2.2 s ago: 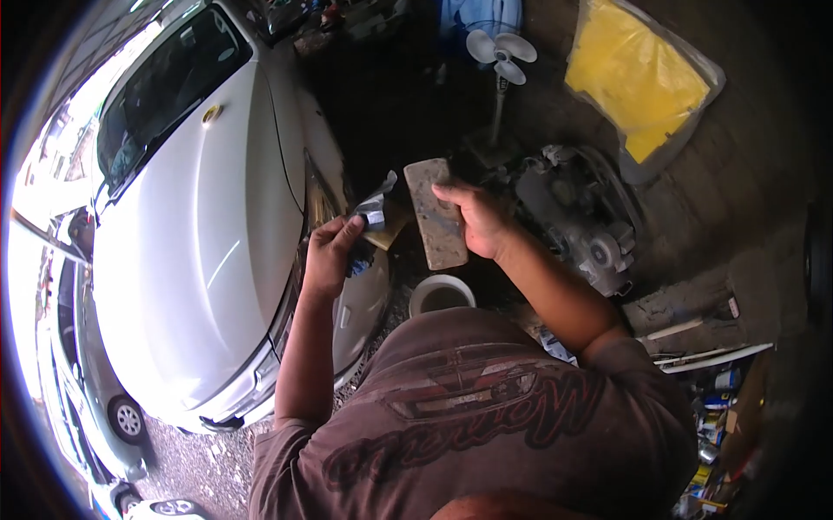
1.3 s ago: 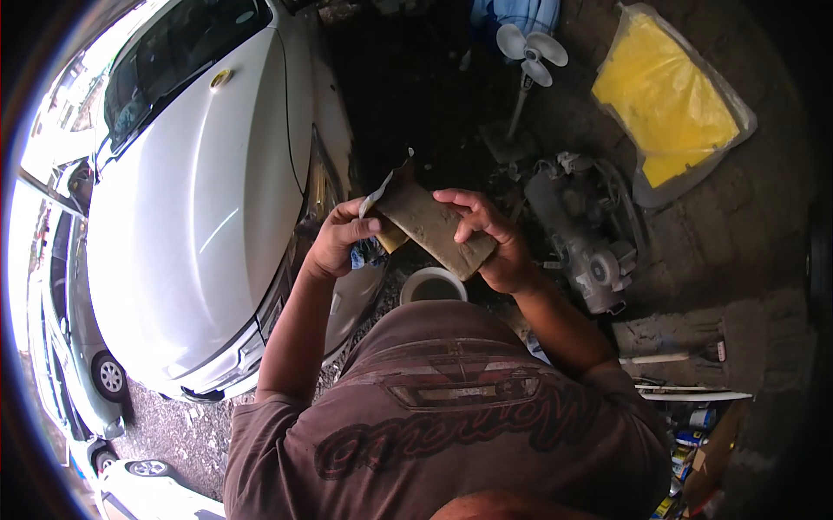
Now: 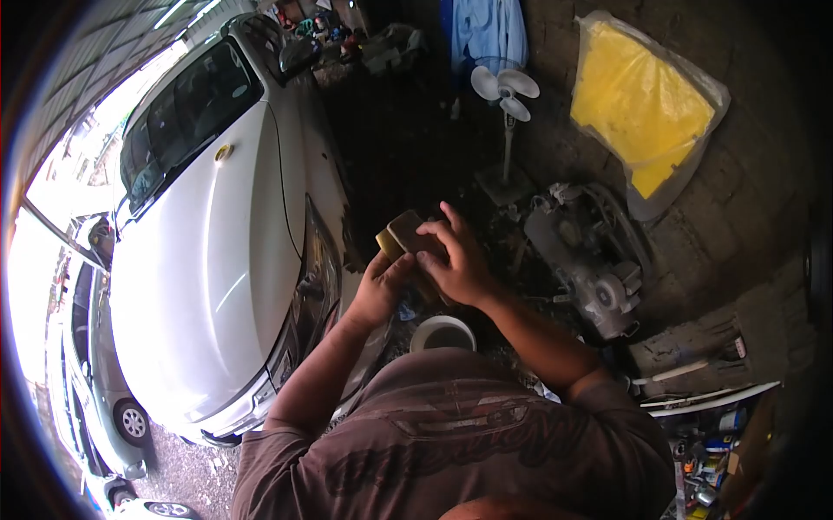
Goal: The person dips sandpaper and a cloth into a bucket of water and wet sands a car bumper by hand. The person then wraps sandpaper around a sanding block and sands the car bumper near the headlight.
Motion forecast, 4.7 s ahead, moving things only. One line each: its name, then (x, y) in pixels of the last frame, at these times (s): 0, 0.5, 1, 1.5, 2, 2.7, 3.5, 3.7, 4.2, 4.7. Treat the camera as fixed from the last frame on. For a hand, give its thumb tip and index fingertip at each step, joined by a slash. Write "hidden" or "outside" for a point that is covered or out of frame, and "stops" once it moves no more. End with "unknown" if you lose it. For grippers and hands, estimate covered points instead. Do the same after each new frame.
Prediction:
tan rectangular sanding block: (419, 240) (427, 265) (439, 276) (436, 280) (435, 269) (445, 278) (422, 290) (412, 292) (367, 282) (362, 281)
dark sandpaper sheet with yellow backing: (396, 240) (420, 260) (436, 271) (433, 277) (430, 267) (441, 276) (420, 287) (410, 290) (365, 279) (360, 279)
crumpled blue-gray cloth: (404, 307) (417, 325) (421, 320) (410, 315) (417, 318) (435, 326) (413, 320) (401, 321) (353, 303) (350, 303)
left hand: (408, 256)/(414, 242) (431, 275)/(420, 247) (439, 278)/(430, 262) (427, 276)/(425, 258) (433, 288)/(435, 280) (446, 300)/(451, 296) (427, 292)/(430, 298) (415, 288)/(420, 295) (367, 265)/(377, 277) (358, 274)/(367, 278)
right hand: (433, 244)/(430, 225) (437, 282)/(436, 256) (450, 285)/(441, 270) (438, 308)/(434, 267) (450, 293)/(434, 270) (466, 290)/(453, 273) (438, 313)/(430, 293) (429, 316)/(421, 291) (381, 300)/(375, 276) (366, 292)/(364, 276)

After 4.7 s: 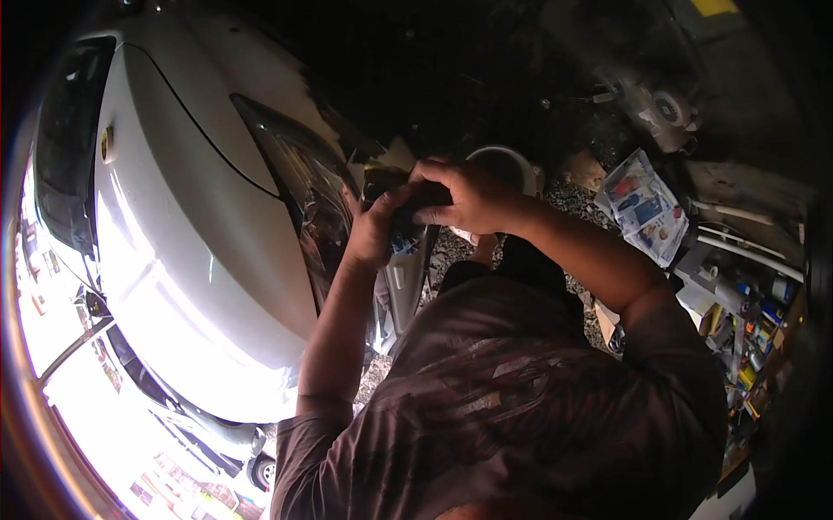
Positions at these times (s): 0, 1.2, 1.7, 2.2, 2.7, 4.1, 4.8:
tan rectangular sanding block: (406, 195) (375, 155) (371, 164) (372, 159) (368, 163) (384, 141) (372, 158)
dark sandpaper sheet with yellow backing: (401, 192) (371, 153) (367, 162) (368, 158) (362, 152) (380, 141) (367, 157)
crumpled blue-gray cloth: (402, 239) (282, 160) (280, 161) (279, 165) (299, 153) (271, 139) (277, 132)
left hand: (393, 186)/(406, 180) (287, 132)/(289, 128) (298, 133)/(289, 137) (298, 138)/(287, 144) (322, 154)/(318, 115) (287, 125)/(279, 95) (295, 127)/(289, 98)
right hand: (426, 217)/(406, 187) (387, 176)/(370, 153) (383, 193)/(365, 170) (386, 182)/(370, 158) (376, 145)/(362, 135) (389, 151)/(380, 134) (384, 172)/(366, 157)

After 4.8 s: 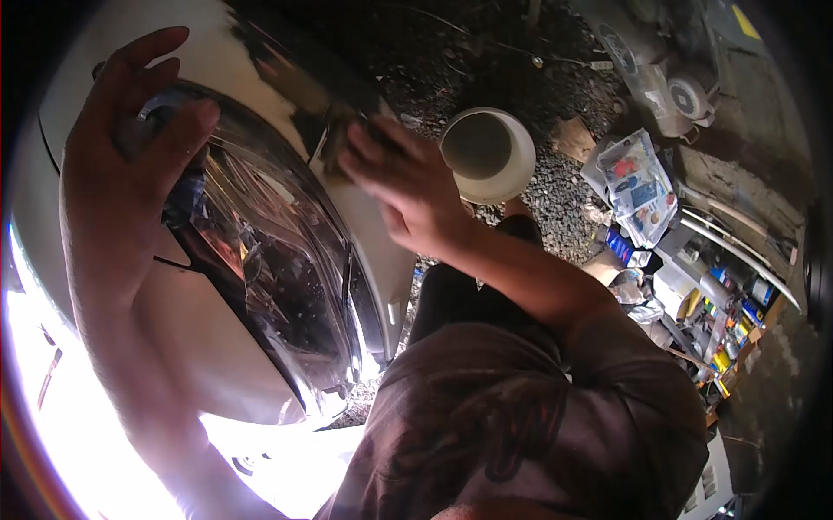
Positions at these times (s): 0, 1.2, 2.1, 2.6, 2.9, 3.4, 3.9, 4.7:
tan rectangular sanding block: (358, 149) (353, 138) (366, 152) (356, 126) (356, 131) (369, 134) (387, 139) (368, 127)
dark sandpaper sheet with yellow backing: (349, 147) (346, 136) (359, 149) (348, 124) (348, 129) (360, 132) (381, 137) (361, 124)
crumpled blue-gray cloth: (154, 130) (186, 182) (184, 192) (189, 195) (190, 194) (188, 199) (178, 193) (185, 186)
left hand: (192, 110)/(181, 42) (216, 172)/(253, 140) (213, 182)/(247, 148) (220, 185)/(257, 150) (221, 184)/(260, 147) (220, 182)/(257, 140) (212, 184)/(244, 139) (214, 183)/(249, 136)
right hand: (378, 174)/(350, 150) (373, 186)/(340, 152) (384, 174)/(354, 148) (374, 148)/(345, 126) (374, 155)/(351, 131) (387, 165)/(367, 139) (389, 170)/(371, 145) (361, 158)/(361, 139)

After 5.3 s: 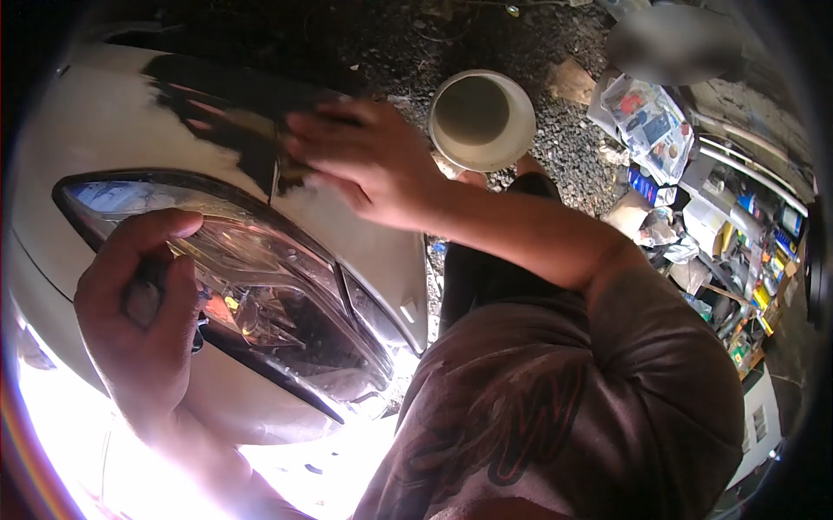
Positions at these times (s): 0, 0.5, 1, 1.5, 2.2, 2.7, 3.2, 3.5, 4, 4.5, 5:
tan rectangular sanding block: (307, 146) (296, 134) (299, 149) (321, 164) (305, 158) (298, 181) (292, 181) (304, 173) (304, 152) (310, 182) (313, 181)
dark sandpaper sheet with yellow backing: (299, 146) (289, 135) (293, 149) (315, 164) (298, 159) (291, 182) (285, 183) (296, 174) (296, 153) (302, 183) (307, 183)
crumpled blue-gray cloth: (146, 296) (151, 299) (152, 303) (154, 300) (158, 319) (163, 317) (164, 321) (162, 321) (170, 318) (165, 310) (162, 304)
left hand: (174, 276)/(181, 219) (177, 283)/(189, 226) (181, 289)/(192, 233) (177, 277)/(192, 225) (179, 289)/(199, 265) (183, 296)/(199, 262) (181, 300)/(195, 261) (178, 303)/(196, 264) (184, 296)/(204, 260) (188, 296)/(202, 258) (185, 287)/(199, 250)
right hand: (317, 176)/(294, 142) (302, 167)/(288, 139) (307, 182)/(294, 156) (326, 190)/(310, 164) (311, 196)/(297, 172) (309, 218)/(291, 192) (300, 211)/(285, 186) (323, 200)/(302, 177) (313, 173)/(291, 144) (321, 205)/(297, 182) (328, 204)/(302, 182)

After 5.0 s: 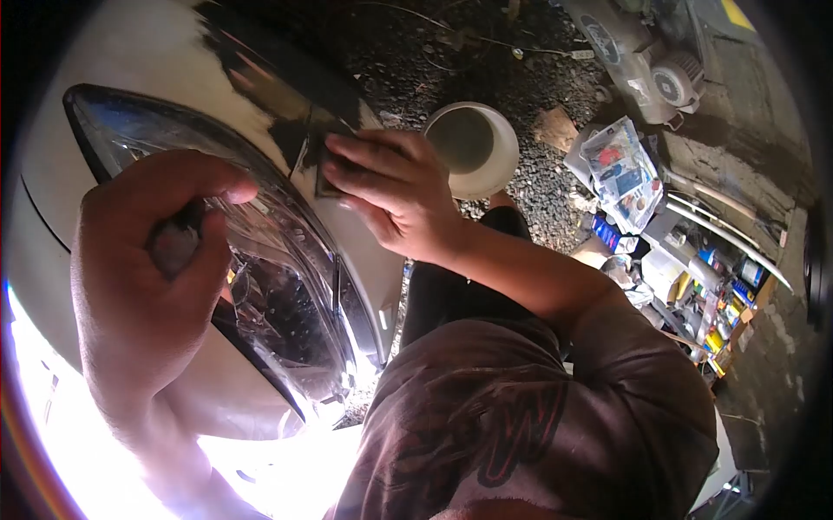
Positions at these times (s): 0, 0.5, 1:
tan rectangular sanding block: (341, 166) (359, 161) (355, 144)
dark sandpaper sheet with yellow backing: (335, 166) (353, 161) (349, 143)
left hand: (204, 233)/(239, 193) (185, 232)/(225, 190) (205, 223)/(239, 189)
right hand: (347, 192)/(333, 164) (357, 192)/(352, 162) (358, 175)/(350, 141)

